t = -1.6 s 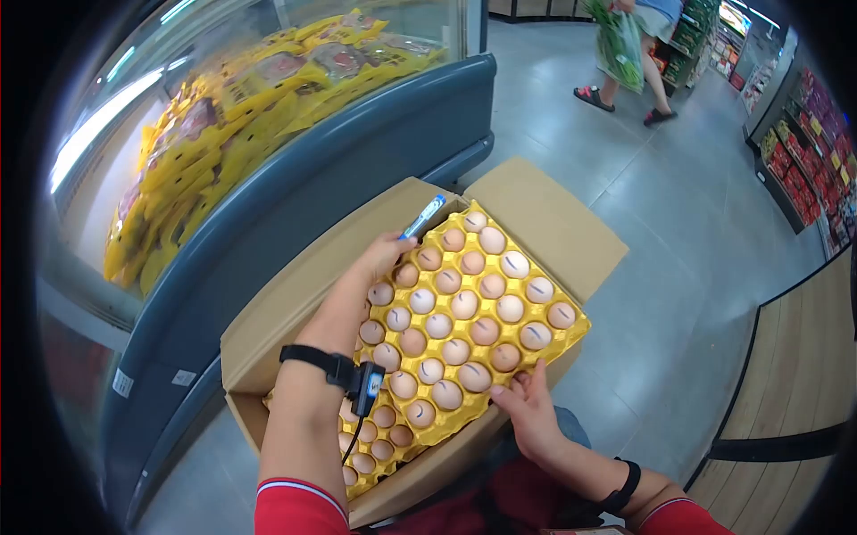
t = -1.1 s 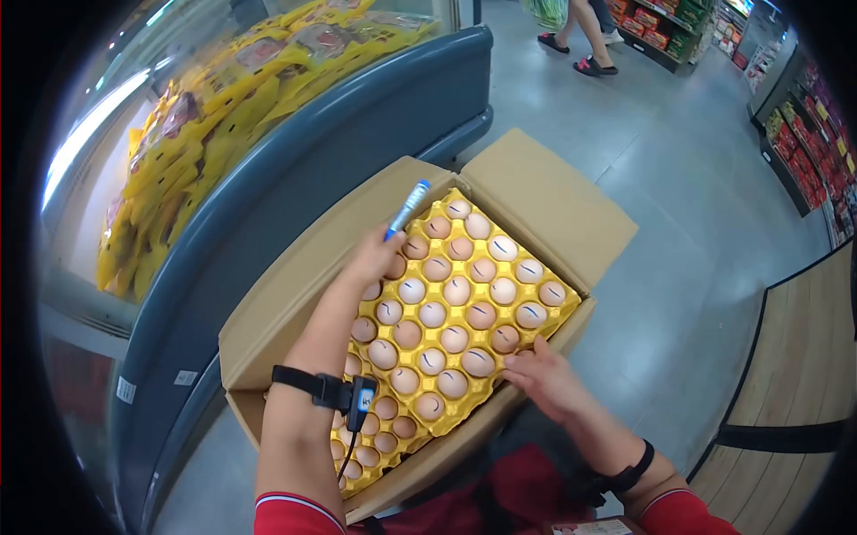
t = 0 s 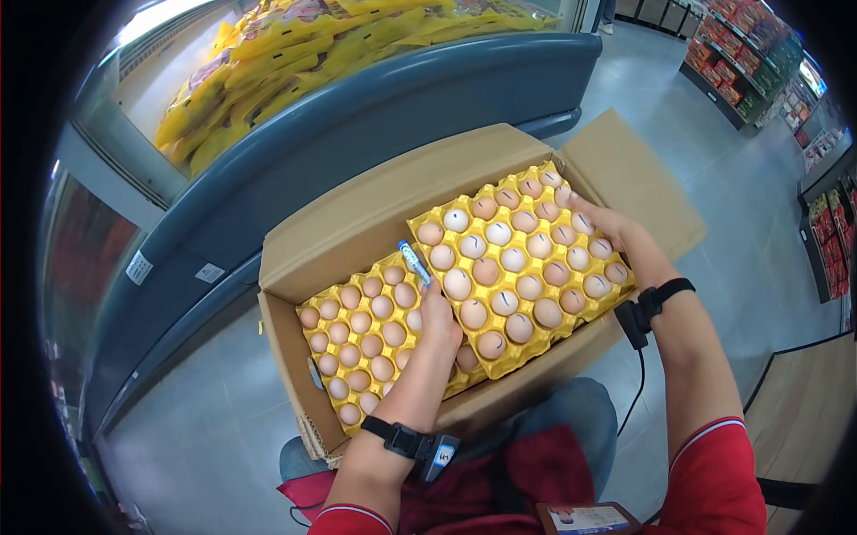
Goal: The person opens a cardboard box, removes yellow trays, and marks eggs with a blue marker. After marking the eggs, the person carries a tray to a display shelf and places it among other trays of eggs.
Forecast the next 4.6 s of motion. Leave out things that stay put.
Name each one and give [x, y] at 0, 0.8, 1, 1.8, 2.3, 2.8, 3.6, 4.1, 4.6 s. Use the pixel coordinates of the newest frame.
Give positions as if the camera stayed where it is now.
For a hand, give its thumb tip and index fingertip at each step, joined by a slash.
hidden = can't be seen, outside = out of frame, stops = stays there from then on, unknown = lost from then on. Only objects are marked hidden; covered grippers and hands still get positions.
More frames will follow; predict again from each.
blue and white marker: [415, 263] [412, 262] [413, 265] [429, 338] outside [121, 489] hidden hidden hidden
yellow tray of blue-marked eggs: [522, 265] [525, 266] [524, 266] [536, 281] [427, 381] [112, 391] [74, 402] hidden hidden
left hand: [436, 275]/[450, 269] [429, 276]/[441, 268] [432, 278]/[446, 267] [463, 352]/[465, 337] outside/[340, 514] [124, 485]/[125, 465] unknown
right hand: [572, 196]/[566, 220] [577, 196]/[560, 209] [583, 199]/[564, 208] [603, 212]/[578, 211] [455, 178]/[435, 224] [72, 299]/[93, 315] unknown

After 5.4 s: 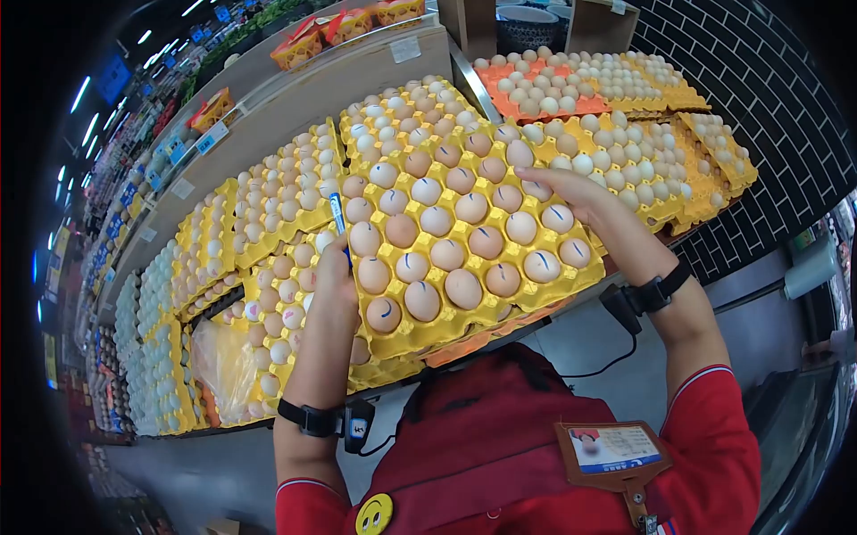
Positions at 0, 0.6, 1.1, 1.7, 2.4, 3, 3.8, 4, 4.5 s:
blue and white marker: [339, 218] [318, 225] [218, 359] [99, 306] [232, 316] [187, 330] [183, 359] [182, 362] [252, 257]
yellow tray of blue-marked eggs: [465, 241] [451, 233] [443, 230] [443, 230] [443, 230] [443, 230] [443, 230] [443, 230] [487, 236]
yellow tray of pink-stamped eggs: [288, 314] [288, 314] [288, 314] [288, 314] [281, 321] [220, 344] [206, 360] [219, 359] [165, 355]
clear plastic bag: [224, 364] [224, 364] [221, 352] [112, 306] [125, 305] stops
left hand: [357, 228]/[380, 221] [333, 242]/[347, 241] [227, 383]/[224, 386] [105, 320]/[96, 329] [234, 331]/[245, 331] [191, 345]/[203, 343] [190, 370]/[196, 372] [189, 377]/[192, 375] [250, 292]/[269, 278]
right hand: [517, 172]/[508, 182] [527, 183]/[519, 184] [521, 235]/[521, 185] [284, 367]/[289, 333] [320, 269]/[354, 237] [251, 296]/[279, 272] [219, 355]/[236, 329] [208, 377]/[210, 334] [550, 177]/[546, 190]

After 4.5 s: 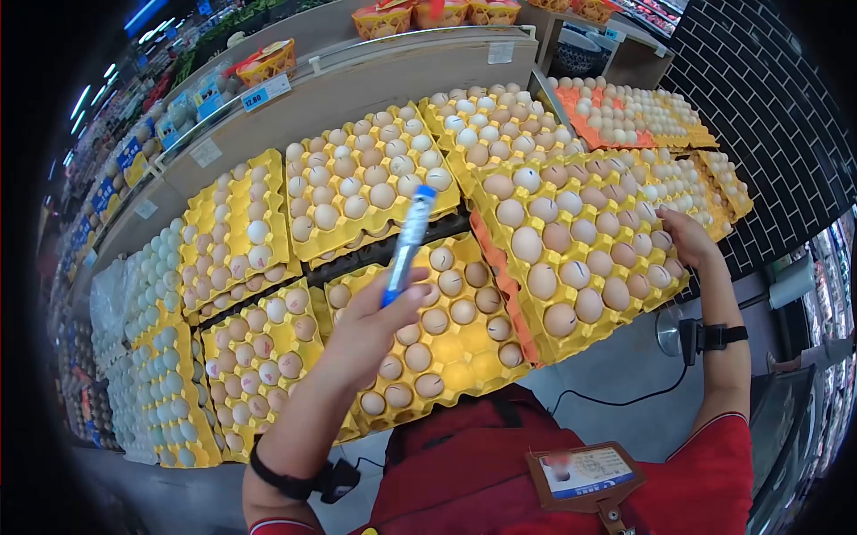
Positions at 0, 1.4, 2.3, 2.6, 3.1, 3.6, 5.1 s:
blue and white marker: [408, 245] [281, 272] [360, 219] [425, 232] [427, 222] [514, 233] [584, 173]
yellow tray of blue-marked eggs: [583, 247] [416, 295] [381, 339] [404, 347] [419, 332] [454, 321] [454, 321]
yellow tray of blue-marked eggs: hidden [559, 257] [559, 257] [559, 257] [559, 257] [572, 250] [591, 243]
left hand: [419, 291]/[423, 273] [294, 294]/[303, 286] [348, 250]/[357, 244] [406, 260]/[415, 251] [413, 246]/[413, 244] [516, 261]/[516, 263] [572, 190]/[565, 186]
right hand: [663, 208]/[649, 216] [500, 232]/[486, 243] [435, 414]/[437, 386] [437, 438]/[430, 412] [462, 414]/[450, 396] [637, 227]/[636, 224] [631, 324]/[622, 311]

